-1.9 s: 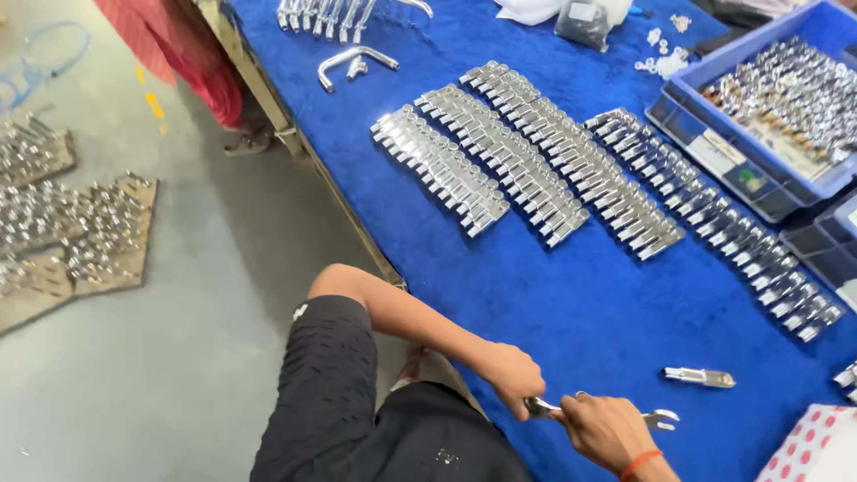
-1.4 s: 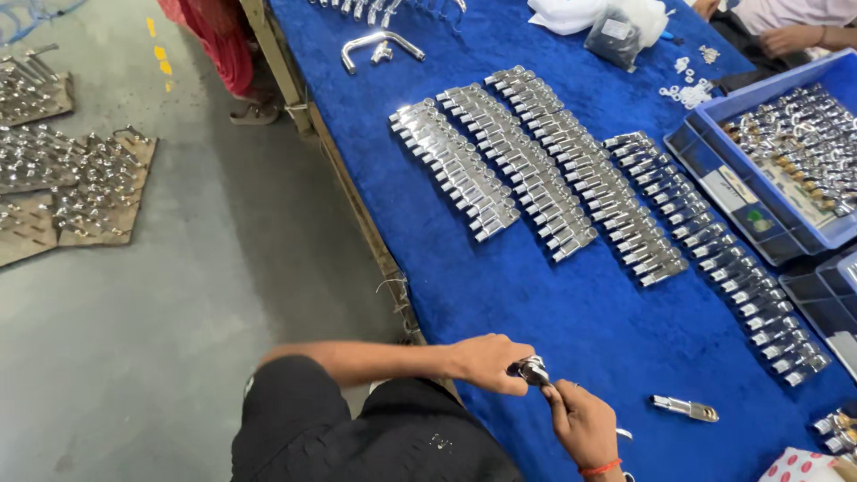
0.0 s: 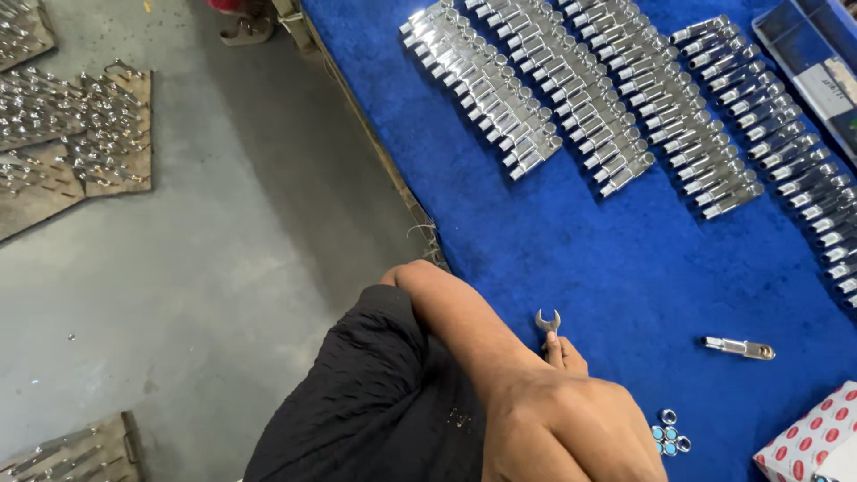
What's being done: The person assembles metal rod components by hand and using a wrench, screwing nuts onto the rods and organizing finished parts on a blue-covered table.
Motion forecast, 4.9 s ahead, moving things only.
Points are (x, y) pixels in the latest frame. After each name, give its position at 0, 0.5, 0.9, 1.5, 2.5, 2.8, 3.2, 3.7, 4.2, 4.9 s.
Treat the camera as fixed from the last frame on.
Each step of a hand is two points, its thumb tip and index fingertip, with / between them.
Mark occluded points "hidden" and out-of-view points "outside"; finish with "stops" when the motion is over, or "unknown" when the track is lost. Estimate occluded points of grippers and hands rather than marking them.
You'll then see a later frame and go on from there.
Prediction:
double open-ended steel wrench: (552, 341) (563, 349) (525, 312) (562, 226) (550, 345) stops
chrome tap body: hidden (527, 301) (520, 286) (565, 206) (506, 107) stops
chrome tap body: (739, 348) (739, 348) (739, 348) (739, 348) (703, 322) (718, 325) (684, 453) (674, 450) stops
left hand: outside (551, 281)/(548, 277) (536, 271)/(536, 269) (530, 256)/(539, 236) (672, 319)/(693, 303) (675, 323)/(680, 310) (654, 442)/(659, 424) outside outside (633, 480)/(615, 479)
right hand: (552, 334)/(547, 348) (540, 341)/(554, 335) (515, 307)/(536, 293) (565, 220)/(581, 218) (602, 386)/(622, 380) outside outside outside (728, 445)/(735, 421) (717, 447)/(722, 418)

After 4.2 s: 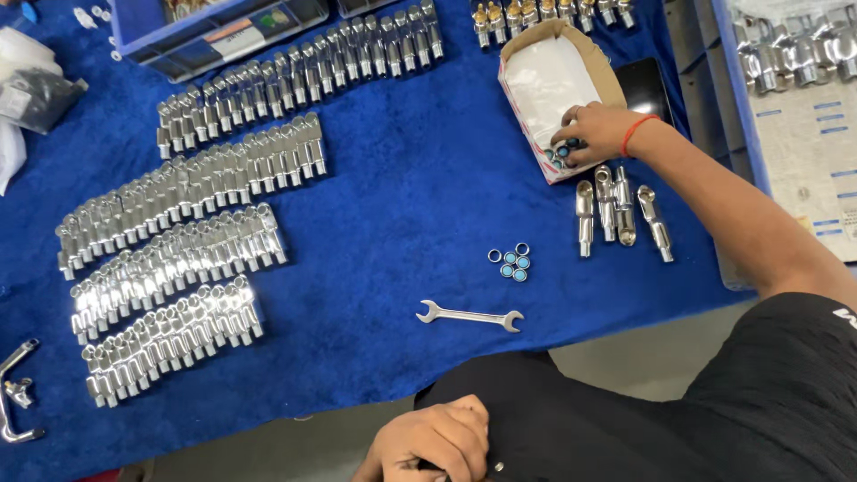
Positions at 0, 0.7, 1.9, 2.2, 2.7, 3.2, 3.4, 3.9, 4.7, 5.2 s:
pair of blue-centred chrome nuts: hidden hidden hidden (442, 109) (403, 229) stops
pair of blue-centred chrome nuts: hidden hidden hidden hidden hidden hidden hidden (576, 138) (432, 204) (427, 212)
left hand: outside (447, 442)/(462, 435) (341, 327)/(344, 319) (326, 324)/(329, 316) (419, 286)/(424, 282) (549, 145)/(565, 125) (551, 151)/(566, 137) (552, 150)/(558, 139) (391, 198)/(390, 186) (508, 176)/(511, 156)
right hand: (573, 163)/(556, 145) (579, 169)/(551, 156) (544, 149)/(533, 138) (436, 140)/(425, 134) (430, 224)/(417, 213) (588, 128)/(582, 126) (585, 138)/(581, 132) (575, 153)/(578, 131) (437, 214)/(435, 198) (566, 148)/(558, 134)

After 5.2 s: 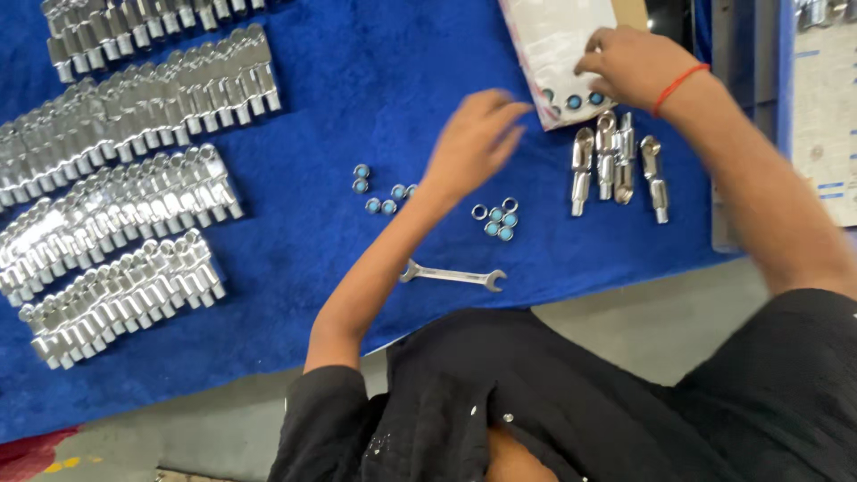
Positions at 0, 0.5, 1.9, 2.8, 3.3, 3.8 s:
chrome tap body: (581, 170) (581, 170) (581, 170) (581, 170) (581, 170) (578, 131)
white and red cardboard box: (573, 54) (573, 54) (598, 40) (572, 65) stops
blue-centred chrome nut: hidden hidden (567, 95) (440, 171) (446, 156) (446, 156)
blue-centred chrome nut: hidden hidden (568, 122) (545, 182) (532, 214) (559, 224)
left hand: (513, 135)/(519, 109) (579, 119)/(581, 111) (535, 177)/(543, 159) (403, 266)/(405, 257) (471, 249)/(477, 236) (584, 151)/(567, 137)
right hand: (586, 91)/(575, 73) (601, 129)/(597, 105) (577, 129)/(556, 95) (456, 172)/(447, 157) (524, 217)/(533, 197) (551, 233)/(567, 220)

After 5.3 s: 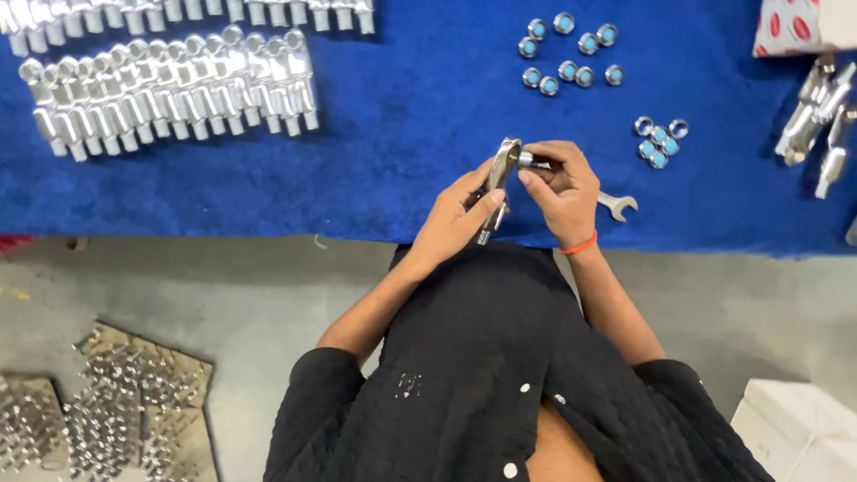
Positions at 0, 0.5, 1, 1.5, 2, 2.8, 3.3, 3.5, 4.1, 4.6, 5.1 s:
double open-ended steel wrench: (603, 199) (603, 199) (603, 199) (603, 199) (603, 199) (603, 199) (603, 199) (603, 199) (603, 199) (594, 187) (562, 188)
chrome tap body: (495, 190) (510, 200) (496, 207) (503, 201) (507, 159) (537, 159) (561, 158) (556, 158) (531, 161) (488, 191) (490, 179)
blue-centred chrome nut: (525, 158) (525, 162) (511, 167) (514, 146) hidden hidden hidden hidden hidden (496, 157) (510, 168)
left hand: (500, 197)/(502, 155) (510, 209)/(506, 166) (498, 210)/(496, 170) (514, 208)/(495, 159) (499, 178)/(511, 142) (503, 179)/(536, 145) (543, 188)/(551, 142) (516, 182)/(547, 138) (510, 188)/(516, 140) (490, 184)/(500, 179) (495, 190)/(493, 184)
right hand: (521, 175)/(533, 150) (525, 176)/(534, 156) (515, 179)/(515, 158) (519, 139)/(516, 145) (528, 117)/(536, 152) (549, 135)/(541, 163) (574, 113)/(562, 139) (561, 127)/(554, 154) (541, 120)/(525, 142) (567, 185)/(574, 167) (565, 196)/(563, 185)

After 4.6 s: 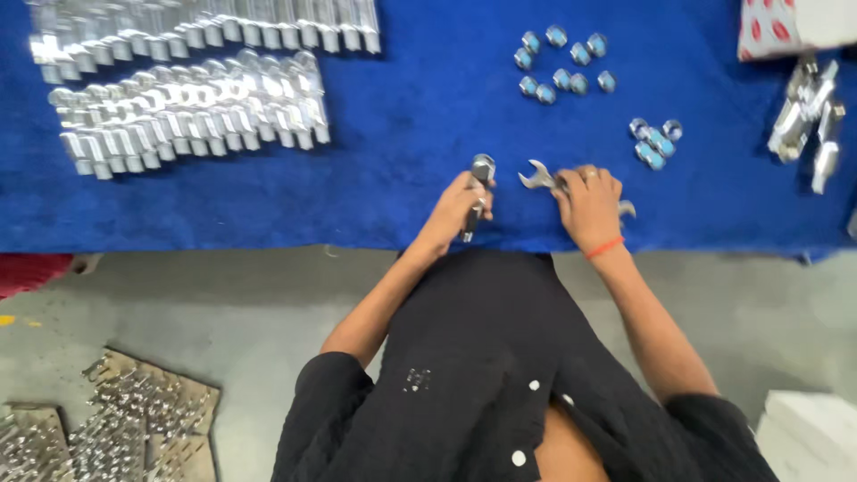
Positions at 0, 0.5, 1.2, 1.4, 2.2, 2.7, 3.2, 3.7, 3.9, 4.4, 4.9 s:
double open-ended steel wrench: (576, 191) (544, 189) (551, 164) (544, 162) (576, 157) (600, 143) (547, 161) (441, 149) (410, 140) (471, 180) (488, 174)
chrome tap body: (477, 195) (472, 179) (468, 188) (466, 185) (467, 171) (506, 176) (489, 166) (395, 148) (369, 135) (299, 98) (304, 71)
blue-centred chrome nut: (485, 166) (497, 173) (499, 193) (501, 191) (503, 173) (521, 179) (506, 170) (448, 130) (421, 111) hidden hidden
left hand: (479, 192)/(489, 187) (484, 193)/(482, 189) (503, 215)/(493, 193) (500, 214)/(491, 188) (506, 198)/(473, 179) (515, 198)/(491, 181) (502, 186)/(481, 174) (445, 142)/(441, 136) (415, 124)/(409, 120) (365, 116)/(363, 88) (344, 110)/(342, 73)
right hand: (552, 194)/(558, 176) (550, 201)/(547, 190) (528, 197)/(529, 185) (528, 194)/(525, 186) (546, 177)/(551, 166) (539, 184)/(568, 174) (523, 169)/(526, 169) (462, 139)/(461, 153) (447, 130)/(448, 141) (466, 163)/(469, 158) (517, 164)/(520, 162)

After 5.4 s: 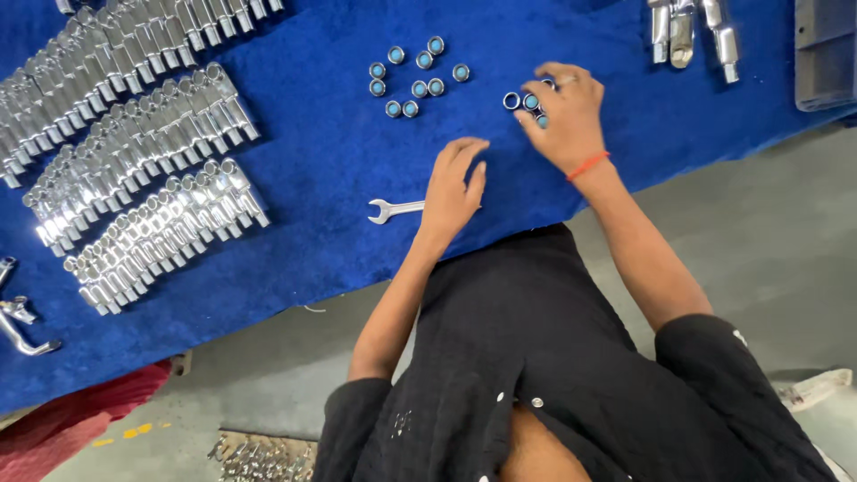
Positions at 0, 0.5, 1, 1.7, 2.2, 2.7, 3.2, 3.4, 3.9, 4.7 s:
chrome tap body: (660, 27) (660, 27) (660, 27) (572, 101) (449, 201) (442, 229) (458, 220) (462, 226) (463, 231) (460, 214)
blue-centred chrome nut: (461, 72) (476, 59) (661, 178) (687, 158) (462, 192) (432, 211) (464, 196) (465, 198) (469, 196) (413, 203)
left hand: (479, 168)/(483, 145) (479, 176)/(484, 158) (617, 93)/(599, 73) (575, 120)/(580, 95) (469, 221)/(446, 171) (462, 247)/(441, 195) (480, 244)/(451, 192) (478, 241)/(452, 190) (479, 247)/(449, 196) (472, 223)/(445, 169)
right hand: (521, 117)/(529, 90) (465, 77)/(469, 50) (607, 190)/(622, 170) (634, 173)/(635, 142) (485, 191)/(482, 165) (460, 201)/(455, 192) (478, 190)/(474, 174) (474, 197)/(474, 176) (474, 200)/(472, 177) (448, 151)/(468, 161)

